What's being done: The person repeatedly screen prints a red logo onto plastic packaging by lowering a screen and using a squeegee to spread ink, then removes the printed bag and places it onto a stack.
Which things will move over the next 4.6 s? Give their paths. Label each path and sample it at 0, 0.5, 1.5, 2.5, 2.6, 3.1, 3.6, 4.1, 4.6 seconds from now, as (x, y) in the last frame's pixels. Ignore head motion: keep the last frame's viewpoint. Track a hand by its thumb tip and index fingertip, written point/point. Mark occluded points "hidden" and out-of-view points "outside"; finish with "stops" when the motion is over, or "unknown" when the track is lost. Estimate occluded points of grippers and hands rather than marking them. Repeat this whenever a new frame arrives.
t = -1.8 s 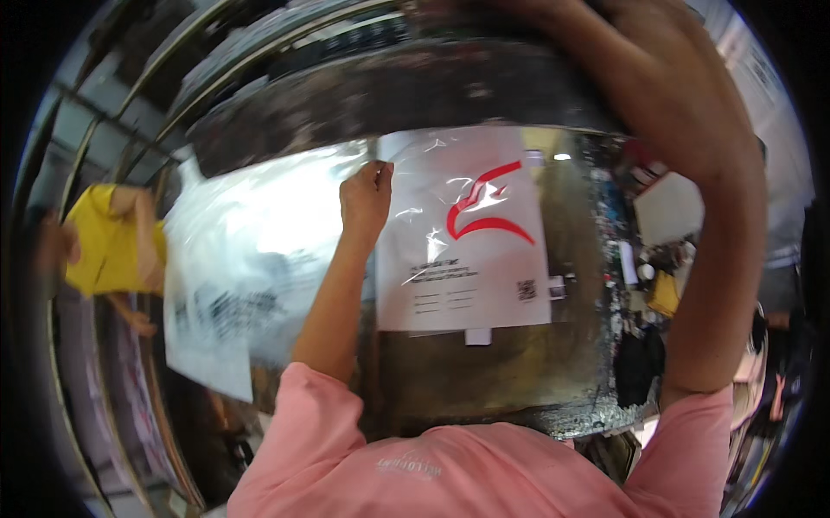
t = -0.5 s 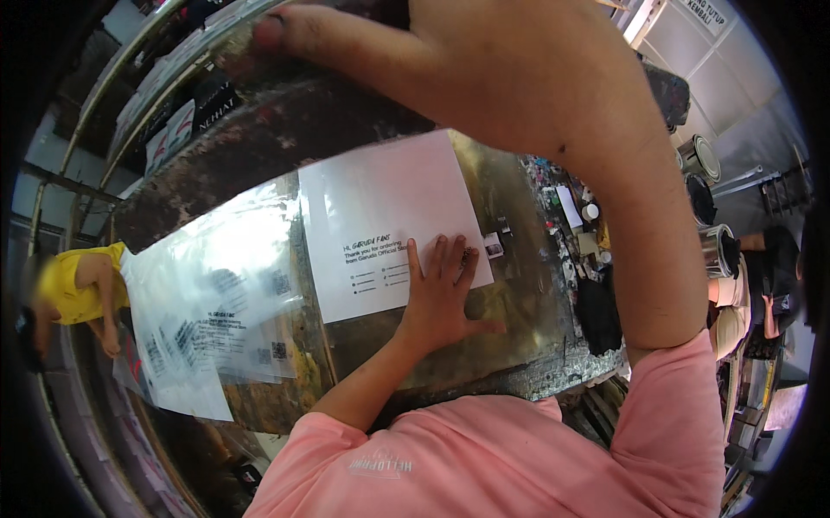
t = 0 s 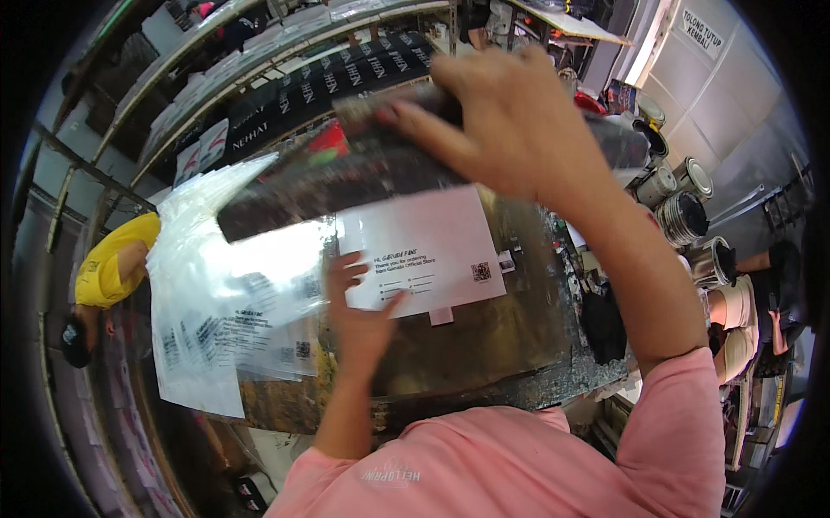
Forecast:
wooden screen printing frame: (415, 162) (432, 218) (410, 203) (334, 147) (343, 143) (382, 151) (394, 123) (436, 212) (439, 219)
wooden squeegee: (415, 110) (460, 279) (458, 259) (398, 77) (403, 75) (397, 89) (358, 81) (467, 277) (423, 151)
clear printed plastic bag: (418, 246) hidden hidden (258, 288) (197, 312) (197, 312) (197, 312) (197, 312) hidden
left hand: (406, 294)/(354, 252) (390, 356)/(342, 313) (377, 340)/(312, 305) (220, 313)/(218, 317) (217, 327)/(198, 329) (494, 318)/(450, 256) (496, 331)/(467, 272) (389, 350)/(344, 314) (390, 368)/(340, 331)
right hand: (403, 120)/(459, 97) (479, 282)/(462, 268) (461, 275)/(470, 249) (392, 75)/(455, 62) (398, 81)/(462, 70) (374, 84)/(450, 91) (367, 100)/(436, 88) (474, 290)/(465, 262) (430, 161)/(420, 141)

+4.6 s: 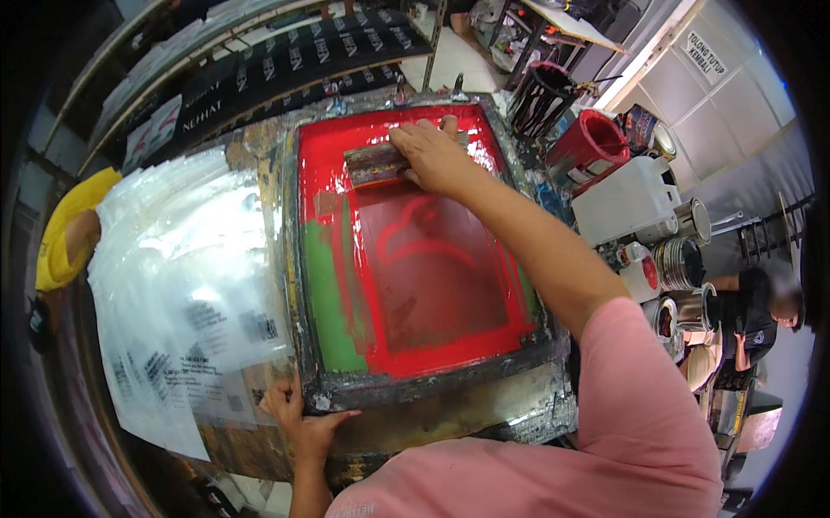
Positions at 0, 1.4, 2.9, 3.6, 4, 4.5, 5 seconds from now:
wooden screen printing frame: (412, 240) (401, 111) (472, 289) (419, 243) (401, 241) (406, 244) (401, 236)
wooden squeegee: (399, 155) outside (504, 163) (442, 147) (445, 311) (413, 179) (417, 170)
clear printed plastic bag: hidden hidden (605, 467) outside hidden hidden hidden
left hand: (359, 413)/(300, 374) (324, 197)/(312, 176) (461, 379)/(431, 315) (455, 368)/(419, 317) (356, 386)/(288, 347) (369, 411)/(301, 359) (374, 402)/(298, 364)
right hand: (407, 169)/(397, 143) outside/(549, 59) (480, 185)/(520, 185) (416, 177)/(510, 130) (458, 322)/(452, 296) (431, 187)/(416, 163) (437, 189)/(423, 159)

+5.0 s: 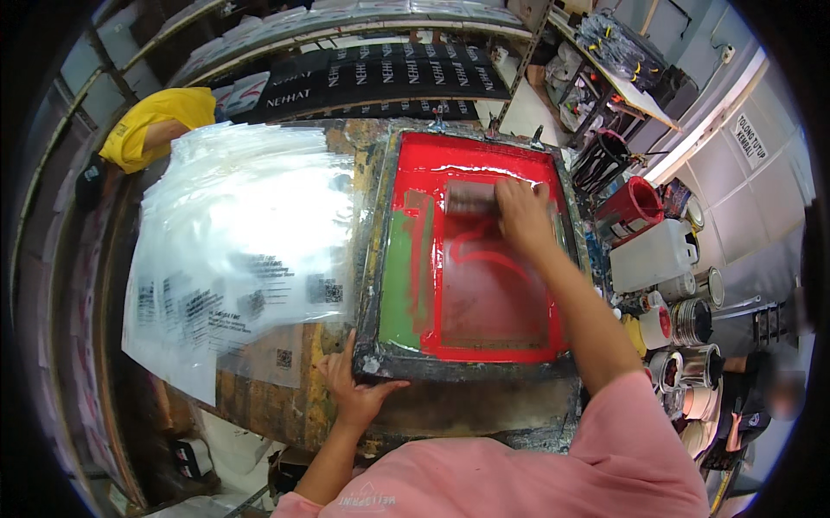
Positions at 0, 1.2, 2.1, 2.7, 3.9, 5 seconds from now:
wooden screen printing frame: (473, 246) (548, 194) (531, 208) (560, 187) (466, 260) (496, 208)
wooden squeegee: (493, 198) (532, 129) (560, 142) hidden (482, 244) (564, 214)
clear printed plastic bag: hidden (367, 286) (249, 320) (249, 320) hidden hidden
clear printed plastic bag: hidden hidden (460, 283) (467, 275) hidden (458, 324)
left hand: (409, 385)/(351, 334) (258, 249)/(260, 247) (511, 352)/(495, 284) (505, 387)/(495, 326) (393, 396)/(350, 335) (383, 262)/(335, 215)
right hand: (504, 218)/(500, 190) (496, 127)/(550, 132) (557, 149)/(594, 143) (581, 124)/(610, 166) (497, 254)/(490, 233) (563, 231)/(600, 213)

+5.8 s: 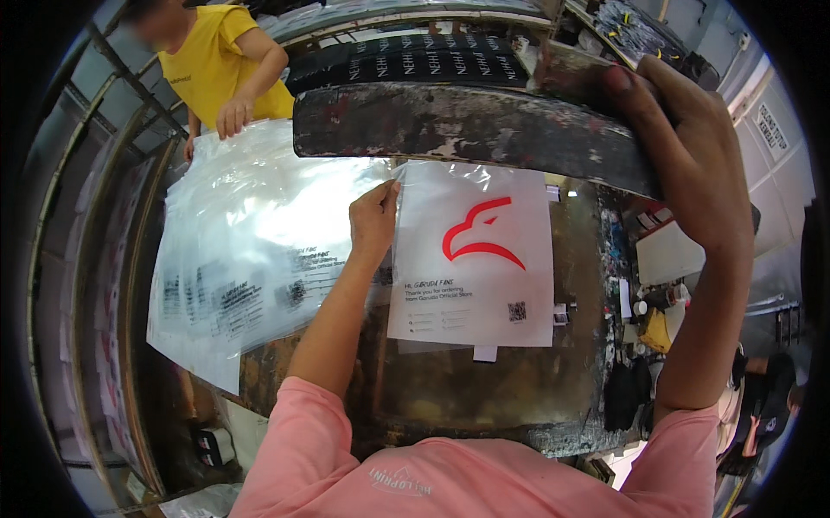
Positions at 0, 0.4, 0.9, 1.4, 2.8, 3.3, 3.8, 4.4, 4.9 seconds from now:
wooden screen printing frame: (499, 127) (502, 154) (512, 145) (559, 191) (502, 249) (507, 247) (557, 163) (483, 169) (547, 194)
wooden squeegee: (603, 80) (609, 114) (608, 108) (580, 125) (509, 175) (523, 285) (598, 95) (599, 120) (584, 130)
clear printed plastic bag: (472, 255) (357, 242) (181, 133) stops
clear printed plastic bag: hidden hidden (340, 265) (515, 282) hidden hidden (476, 265) (306, 264) (218, 92)
left hand: (397, 185)/(394, 184) (266, 228)/(276, 238) (448, 329)/(417, 264) (543, 380)/(533, 308) (418, 392)/(371, 323) (419, 377)/(365, 317) (430, 191)/(424, 176) (238, 260)/(229, 261) (525, 370)/(511, 296)
right hand: (619, 78)/(639, 96) (616, 114)/(654, 134) (621, 120)/(651, 129) (612, 149)/(646, 163) (516, 189)/(513, 165) (525, 294)/(534, 273) (597, 92)/(622, 116) (616, 114)/(639, 136) (589, 130)/(623, 137)

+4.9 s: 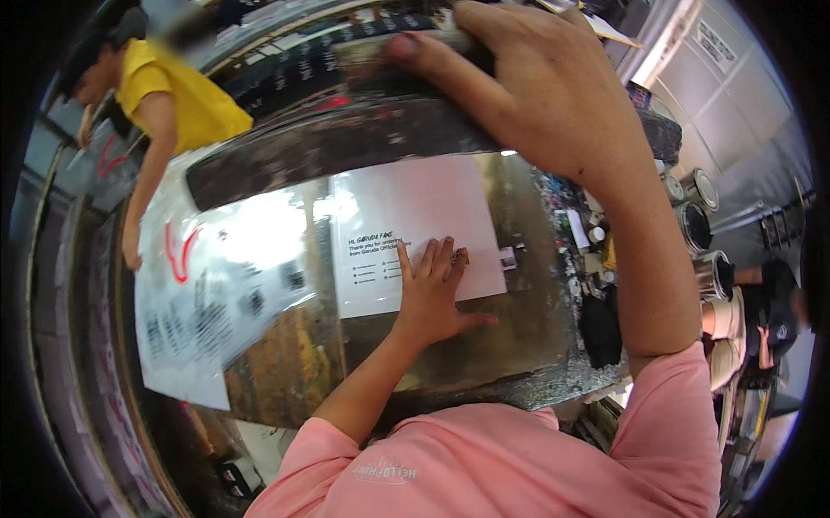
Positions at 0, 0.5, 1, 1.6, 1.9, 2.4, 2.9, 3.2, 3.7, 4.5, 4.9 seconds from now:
wooden screen printing frame: (409, 129) (416, 98) (441, 199) (437, 208) (431, 201) (398, 128) (343, 121) (354, 127) (415, 121) (406, 127) (440, 199)
wooden squeegee: (428, 57) (385, 42) (469, 260) (428, 132) (443, 153) (445, 80) (449, 24) (446, 43) (432, 52) (428, 54) (469, 259)
clear printed plastic bag: (409, 236) (417, 225) hidden hidden hidden (408, 235) (348, 236) (222, 252) stops
left hand: (489, 323)/(456, 252) (507, 337)/(488, 266) (382, 339)/(330, 293) (389, 363)/(326, 311) (390, 349)/(327, 304) (342, 187)/(327, 172) (277, 211)/(276, 209) (199, 267)/(180, 271) (500, 322)/(467, 251) (501, 324)/(478, 262) (388, 341)/(330, 288)
right hand: (421, 53)/(483, 52) (440, 35)/(508, 46) (479, 268)/(474, 240) (436, 126)/(424, 113) (458, 165)/(447, 146) (442, 79)/(501, 73) (457, 5)/(509, 23) (450, 38)/(506, 44) (416, 50)/(491, 53) (411, 50)/(501, 62) (481, 270)/(472, 241)

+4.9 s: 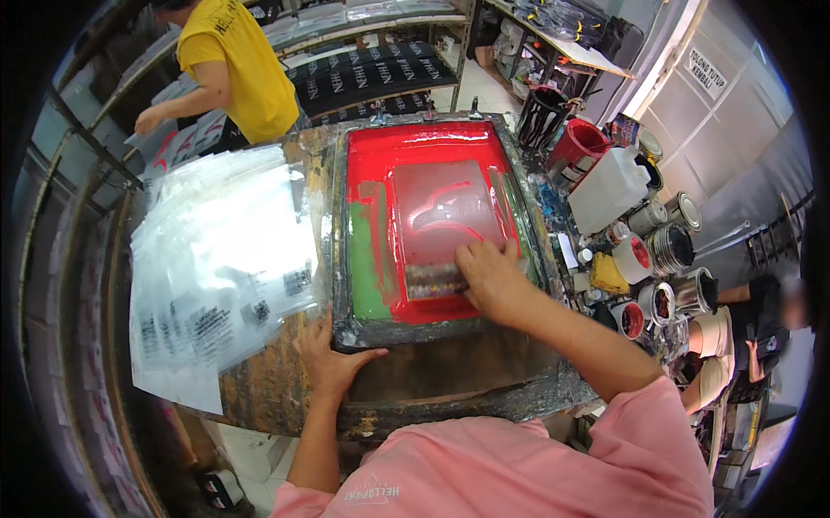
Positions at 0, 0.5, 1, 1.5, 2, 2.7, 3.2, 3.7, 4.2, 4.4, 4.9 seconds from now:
wooden screen printing frame: (434, 223) (433, 233) (422, 223) (423, 133) (375, 135) (399, 142) (465, 130) (440, 202) (426, 233) (431, 234) (422, 223)
wooden squeegee: (460, 277) (431, 172) (447, 215) (446, 75) (471, 56) (442, 86) (425, 76) (452, 219) (442, 258) (433, 171) (448, 219)
clear printed plastic bag: hidden hidden hidden (418, 238) (362, 233) (234, 228) stops
clear printed plastic bag: hidden hidden hidden hidden hidden (383, 250) (426, 247) (422, 305) hidden hidden hidden
left hand: (383, 354)/(329, 303) (385, 377)/(327, 319) (389, 361)/(326, 315) (353, 186)/(343, 182) (282, 218)/(280, 218) (454, 336)/(420, 273) (494, 349)/(469, 285) (355, 318)/(302, 260) (381, 371)/(331, 321) (382, 375)/(333, 329) (386, 362)/(326, 321)
right hand: (471, 288)/(463, 260) (441, 183)/(429, 163) (460, 222)/(451, 207) (443, 80)/(482, 71) (463, 53)/(484, 37) (439, 82)/(476, 78) (452, 101)/(505, 100) (453, 227)/(477, 194) (459, 257)/(447, 246) (443, 178)/(431, 165) (461, 235)/(456, 210)

